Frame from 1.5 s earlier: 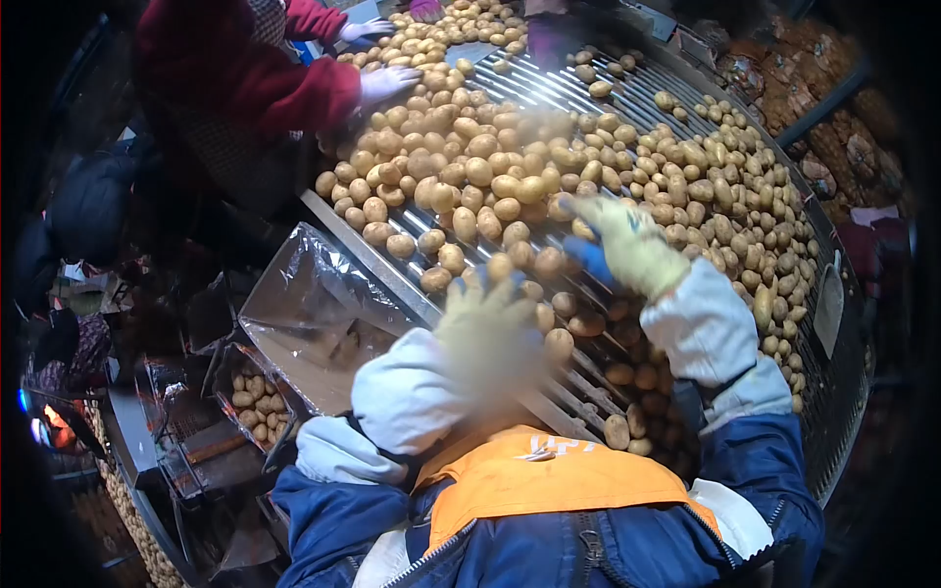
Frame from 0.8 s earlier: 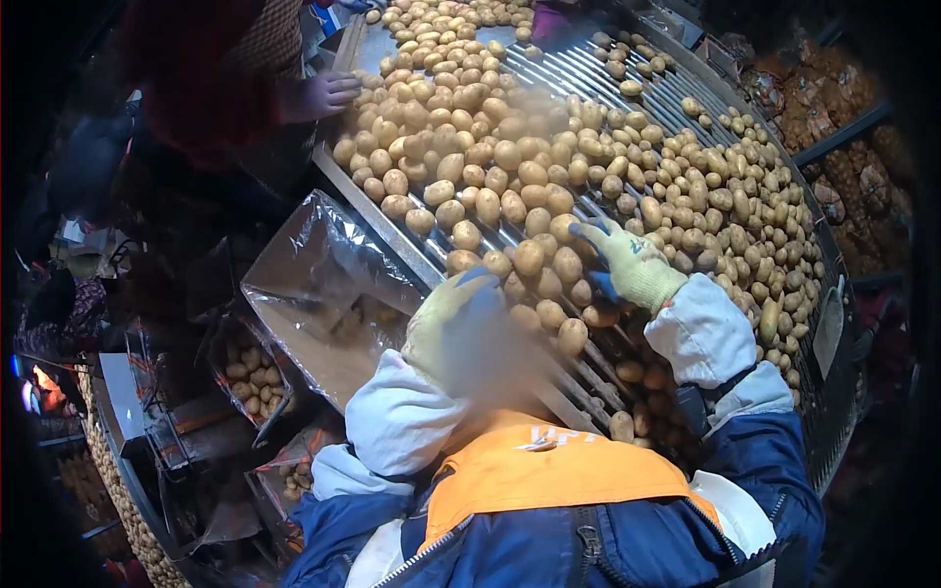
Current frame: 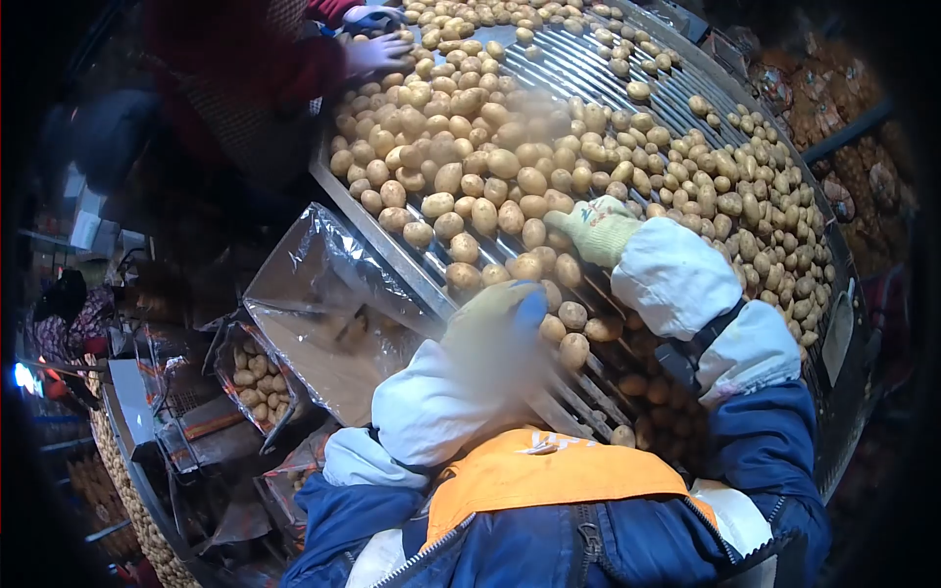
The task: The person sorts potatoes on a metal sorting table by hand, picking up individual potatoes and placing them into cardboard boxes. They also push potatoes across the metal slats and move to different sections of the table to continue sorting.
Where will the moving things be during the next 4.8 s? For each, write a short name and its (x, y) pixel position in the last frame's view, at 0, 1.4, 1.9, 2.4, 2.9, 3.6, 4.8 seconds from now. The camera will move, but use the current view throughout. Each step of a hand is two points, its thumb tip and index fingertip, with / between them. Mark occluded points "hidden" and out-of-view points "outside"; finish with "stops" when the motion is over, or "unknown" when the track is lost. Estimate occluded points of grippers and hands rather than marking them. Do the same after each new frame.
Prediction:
left hand: (539, 304)/(536, 286) (493, 269)/(504, 237) (520, 302)/(526, 273) (483, 275)/(519, 278) (491, 282)/(520, 287) (482, 281)/(520, 291) (490, 269)/(535, 285)
right hand: (575, 237)/(557, 228) (582, 341)/(583, 299) (567, 297)/(582, 260) (569, 228)/(565, 205) (516, 232)/(516, 185) (612, 173)/(643, 160) (571, 236)/(546, 211)

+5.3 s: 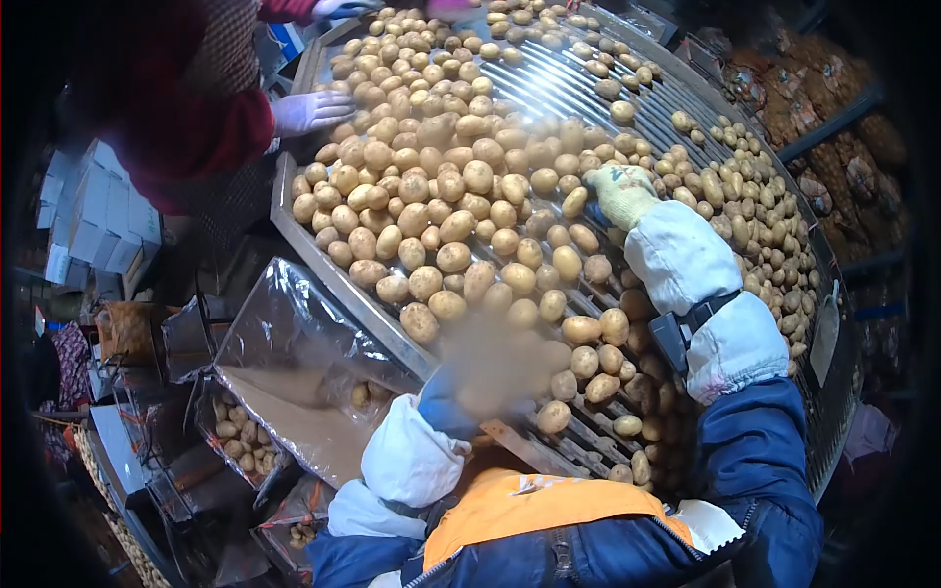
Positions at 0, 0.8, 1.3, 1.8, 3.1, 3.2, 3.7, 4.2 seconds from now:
long yellow potato: (768, 351) (768, 351) (768, 351) (768, 351) (768, 351) (768, 351) (753, 297) (717, 241)
small yellow potato: (594, 179) (388, 494) (320, 576) hidden hidden hidden hidden hidden
left hand: (470, 346)/(517, 345) (349, 481)/(380, 433) (314, 562)/(298, 558) (469, 493)/(440, 452) (534, 259)/(531, 217) (627, 334)/(646, 291) (691, 350)/(716, 322) (571, 329)/(576, 292)
right hand: (600, 193)/(591, 186) (429, 462)/(409, 423) (474, 415)/(457, 384) (624, 450)/(642, 376) (772, 313)/(765, 302) (807, 339)/(802, 336) (744, 311)/(756, 291) (624, 400)/(630, 349)

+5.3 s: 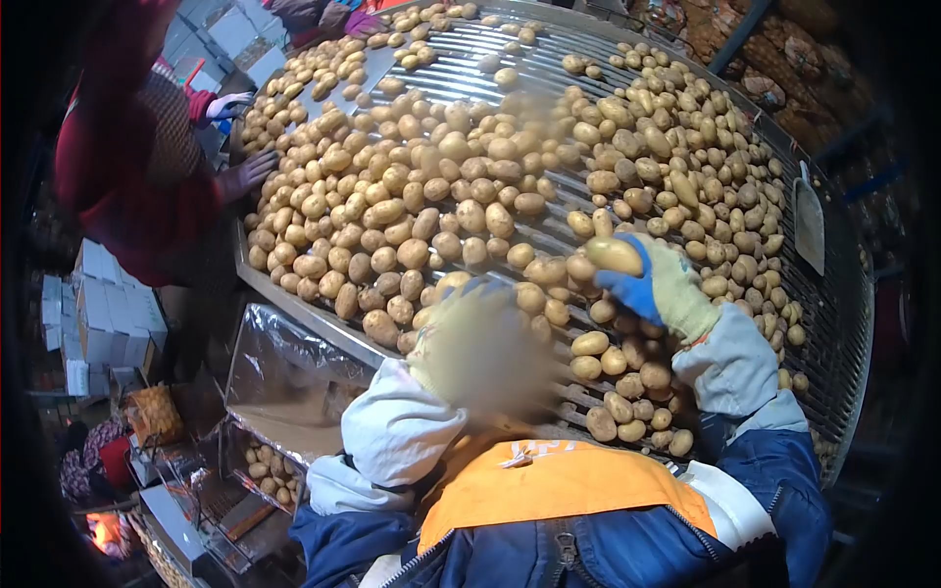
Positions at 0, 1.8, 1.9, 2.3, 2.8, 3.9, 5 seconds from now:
left hand: (528, 332)/(524, 295) (286, 472)/(266, 462) (381, 419)/(342, 391) (416, 303)/(407, 275) (450, 388)/(448, 369) (406, 256)/(389, 223) (445, 324)/(437, 285)
right hand: (598, 286)/(604, 253) (578, 314)/(585, 249) (591, 328)/(599, 263) (509, 350)/(506, 309) (435, 241)/(439, 220) (491, 220)/(471, 179) (545, 343)/(517, 302)

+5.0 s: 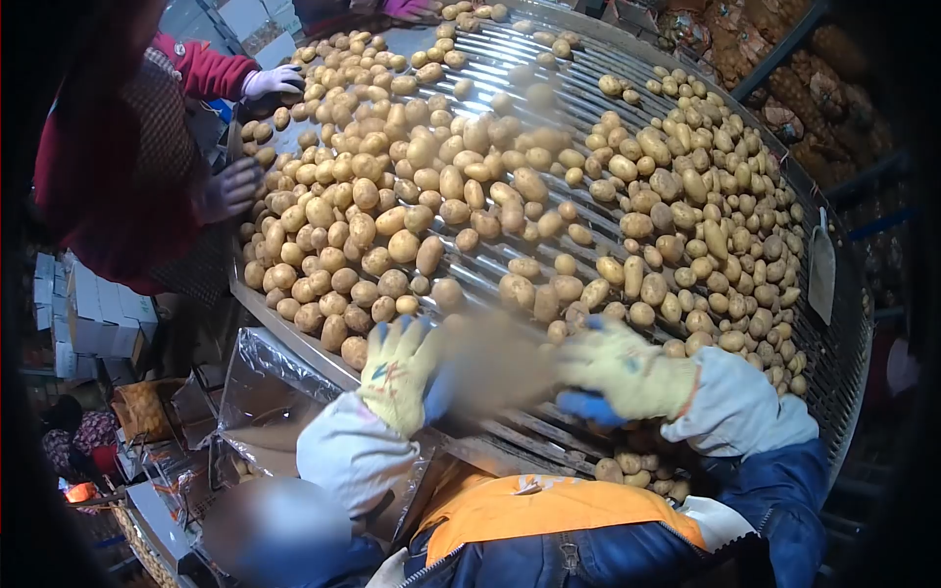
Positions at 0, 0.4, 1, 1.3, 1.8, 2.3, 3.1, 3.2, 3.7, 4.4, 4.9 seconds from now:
handful of small potatoes: hidden hidden hidden hidden hidden hidden hidden (517, 334) (509, 341) (496, 345) (492, 352)
left hand: (465, 382)/(458, 337) (435, 327)/(426, 291) (524, 359)/(523, 330) (503, 351)/(507, 328) (493, 340)/(502, 324) (473, 323)/(496, 302) (471, 308)/(506, 301) (478, 310)/(510, 301) (478, 316)/(507, 316) (464, 308)/(496, 294) (472, 320)/(496, 307)
right hand: (572, 412)/(546, 366) (537, 404)/(522, 355) (560, 179)/(565, 171) (566, 171)/(572, 165) (548, 190)/(545, 181) (549, 284)/(539, 249) (539, 243)/(541, 225) (523, 283)/(524, 257) (509, 244)/(516, 217) (516, 257)/(539, 224) (511, 185)/(496, 159)

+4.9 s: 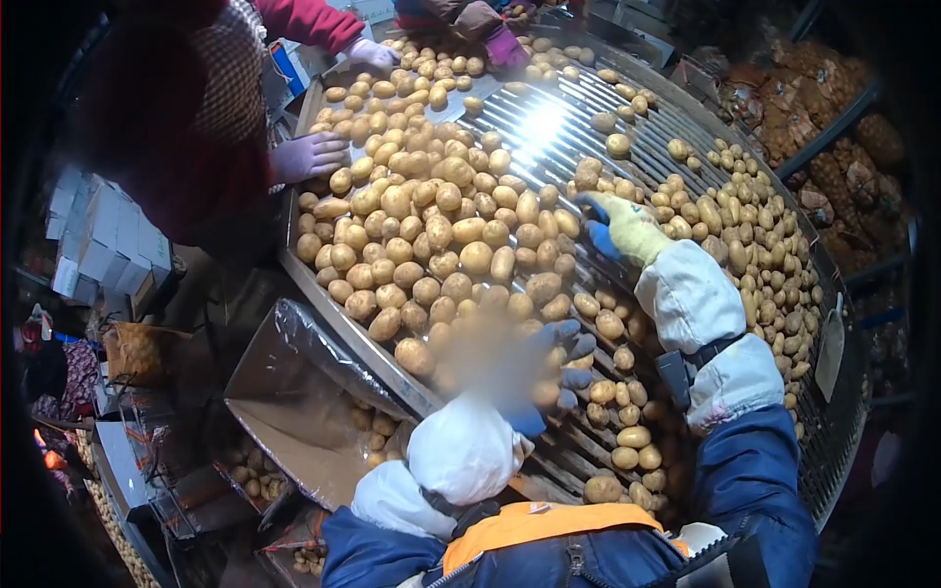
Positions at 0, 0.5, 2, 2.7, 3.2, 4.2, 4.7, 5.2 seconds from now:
handful of small potatoes: (548, 375) (544, 374) (519, 393) (493, 388) (468, 419) (463, 414) (471, 410) (476, 408)
left hand: (537, 340)/(559, 333) (537, 330)/(566, 329) (468, 365)/(507, 355) (478, 365)/(505, 344) (432, 402)/(468, 380) (429, 392)/(476, 371) (446, 385)/(479, 368) (453, 377)/(485, 366)
right hand: (591, 223)/(581, 196) (573, 197)/(559, 179) (627, 213)/(610, 193) (509, 337)/(506, 308) (534, 320)/(507, 311) (458, 314)/(474, 299) (488, 312)/(477, 307) (472, 306)/(472, 295)

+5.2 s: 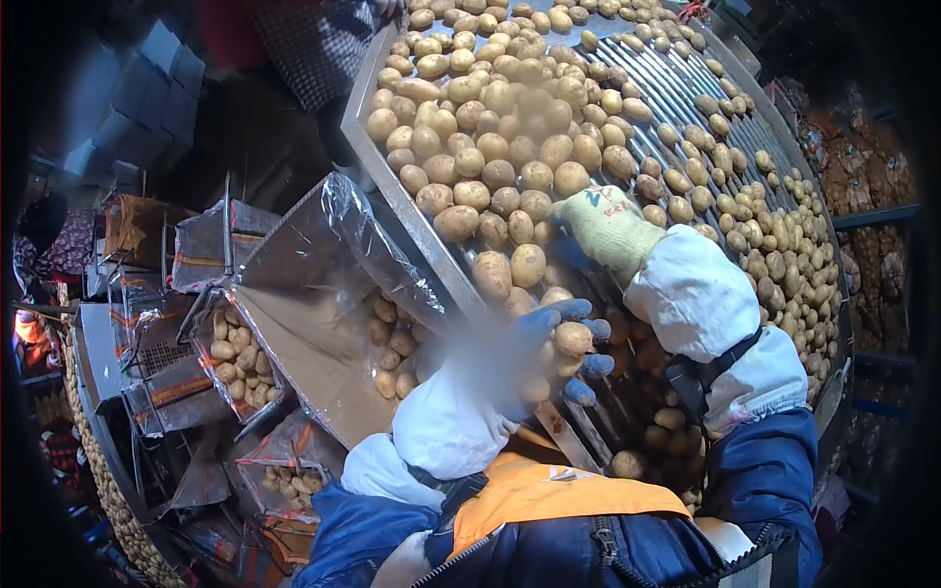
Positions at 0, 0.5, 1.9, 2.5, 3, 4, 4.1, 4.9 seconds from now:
oval yellow potato: hidden (556, 323) (557, 368) (296, 471) (325, 538) (313, 505) (300, 506) hidden
left hand: (552, 308)/(581, 304) (531, 269)/(586, 268) (176, 304)/(189, 302) (245, 475)/(272, 444) (345, 545)/(273, 528) (313, 530)/(316, 508) (294, 532)/(303, 510) (586, 403)/(610, 359)
right hand: (567, 236)/(565, 224) (574, 352)/(571, 326) (519, 320)/(495, 300) (368, 445)/(354, 392) (440, 480)/(423, 433) (481, 477)/(466, 443) (494, 466)/(478, 432) (637, 396)/(674, 335)

